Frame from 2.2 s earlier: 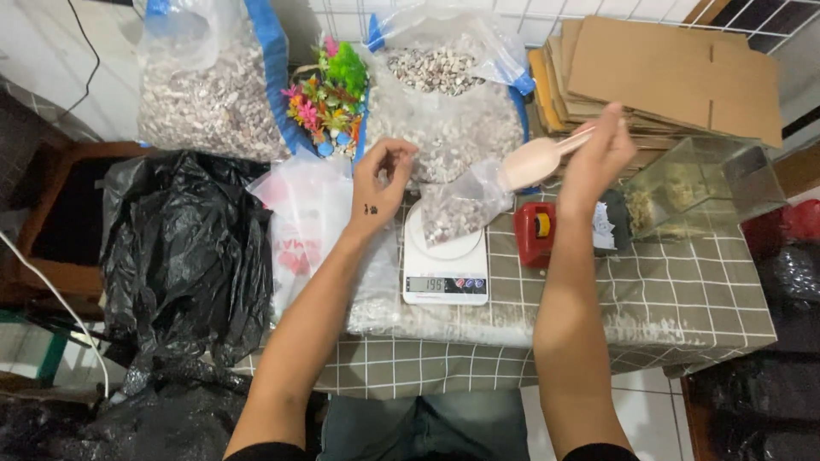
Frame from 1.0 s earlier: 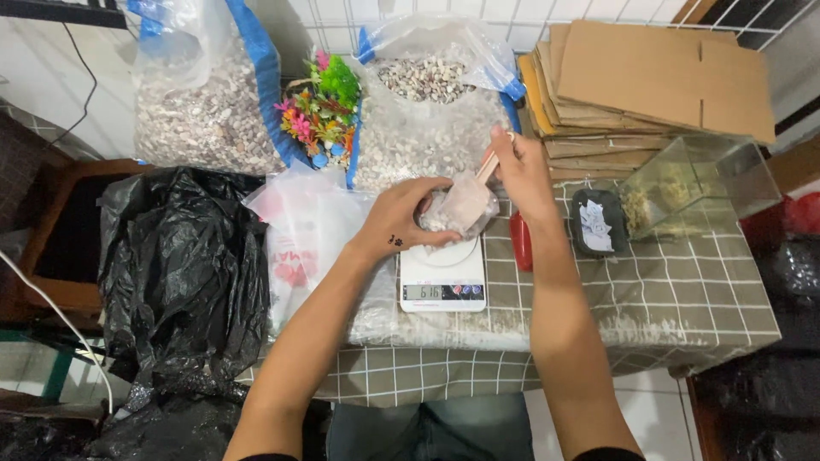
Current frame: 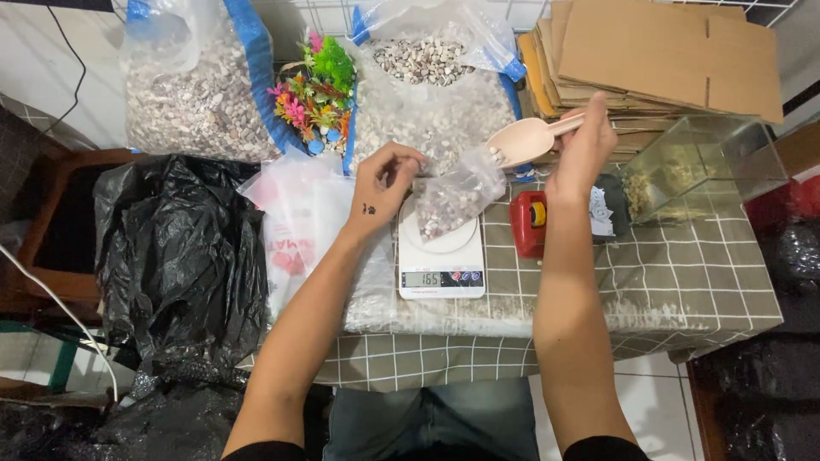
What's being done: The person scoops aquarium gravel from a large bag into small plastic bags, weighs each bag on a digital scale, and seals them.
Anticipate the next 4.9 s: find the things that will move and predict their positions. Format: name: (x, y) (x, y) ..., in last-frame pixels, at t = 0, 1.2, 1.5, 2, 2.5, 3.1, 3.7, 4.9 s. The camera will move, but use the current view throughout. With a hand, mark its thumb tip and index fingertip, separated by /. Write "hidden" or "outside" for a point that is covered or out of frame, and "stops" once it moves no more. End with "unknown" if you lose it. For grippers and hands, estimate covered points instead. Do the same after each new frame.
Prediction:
pale pink plastic scoop: (530, 138) (503, 85) (416, 99) (418, 71) (530, 138) (514, 164) (488, 173) (482, 193)
left hand: (416, 161)/(425, 158) (400, 150)/(404, 148) (397, 154)/(405, 152) (400, 154)/(408, 151) (405, 156)/(416, 154) (433, 176)/(447, 157) (463, 171)/(459, 141) (441, 245)/(445, 180)
right hand: (602, 97)/(567, 118) (567, 86)/(551, 81) (433, 100)/(431, 93) (432, 89)/(430, 82) (614, 93)/(582, 112) (566, 89)/(545, 121) (516, 104)/(513, 122) (518, 158)/(512, 178)

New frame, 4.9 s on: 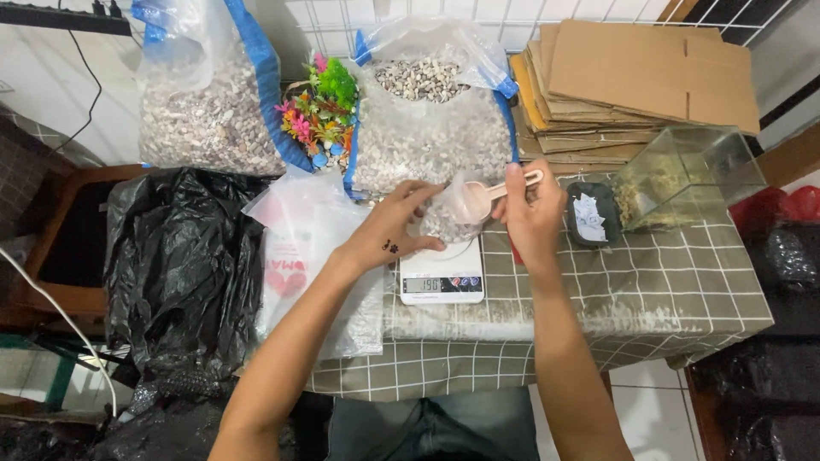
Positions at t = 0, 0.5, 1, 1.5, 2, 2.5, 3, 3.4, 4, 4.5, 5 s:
pale pink plastic scoop: (480, 199) (514, 182) (558, 168) (536, 153) (494, 83) (520, 101) (522, 107) (529, 124) (499, 229) (474, 234) (487, 228)
small clear plastic bag of gravel: (451, 215) (448, 212) (460, 206) (460, 206) (460, 206) (446, 178) (448, 231) (448, 231) (456, 240) (450, 229) (450, 228)
left hand: (443, 249)/(445, 187) (428, 227)/(419, 198) (367, 237)/(358, 212) (406, 190)/(394, 185) (480, 215)/(467, 146) (419, 177)/(434, 135) (434, 214)/(435, 155) (402, 197)/(408, 183) (469, 229)/(456, 215) (437, 194)/(447, 196) (426, 214)/(433, 194)
right hand: (514, 165)/(508, 184) (565, 157)/(552, 170) (628, 152)/(613, 171) (601, 144)/(584, 151) (513, 85)/(510, 78) (556, 104)/(541, 103) (557, 108)/(541, 108) (579, 127)/(560, 125) (552, 207)/(529, 221) (509, 241)/(493, 239) (530, 224)/(513, 225)

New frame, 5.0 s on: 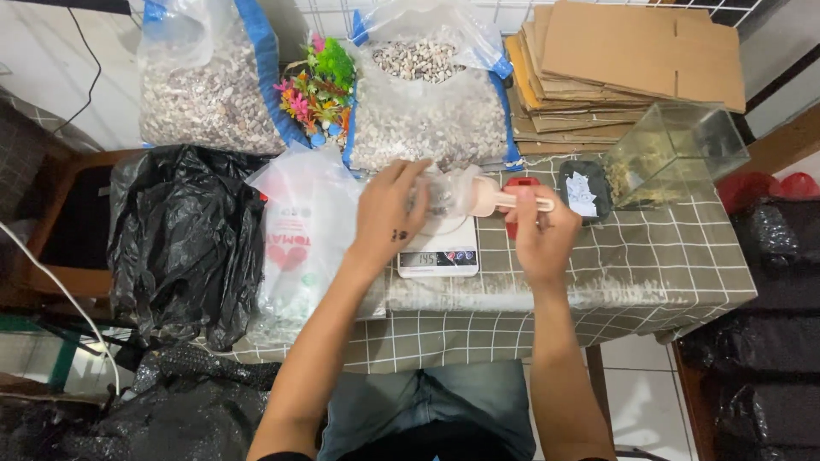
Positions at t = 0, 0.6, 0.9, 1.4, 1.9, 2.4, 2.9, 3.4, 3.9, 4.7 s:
pale pink plastic scoop: (483, 196) (466, 189) (471, 177) (473, 176) (494, 171) (495, 90) (505, 87) (521, 115) (508, 178) (488, 183)
left hand: (424, 184)/(431, 165) (428, 213)/(427, 172) (435, 207)/(428, 161) (443, 210)/(441, 160) (451, 166)/(462, 139) (403, 162)/(413, 144) (387, 146)/(395, 141) (407, 160)/(417, 148) (479, 160)/(447, 174) (443, 166)/(447, 158)
right hand: (525, 191)/(508, 194) (505, 177)/(488, 185) (520, 159)/(498, 169) (525, 159)/(500, 169) (549, 160)/(523, 164) (551, 77)/(538, 79) (548, 89)/(531, 86) (597, 94)/(552, 107) (575, 154)/(546, 172) (534, 166)/(514, 178)

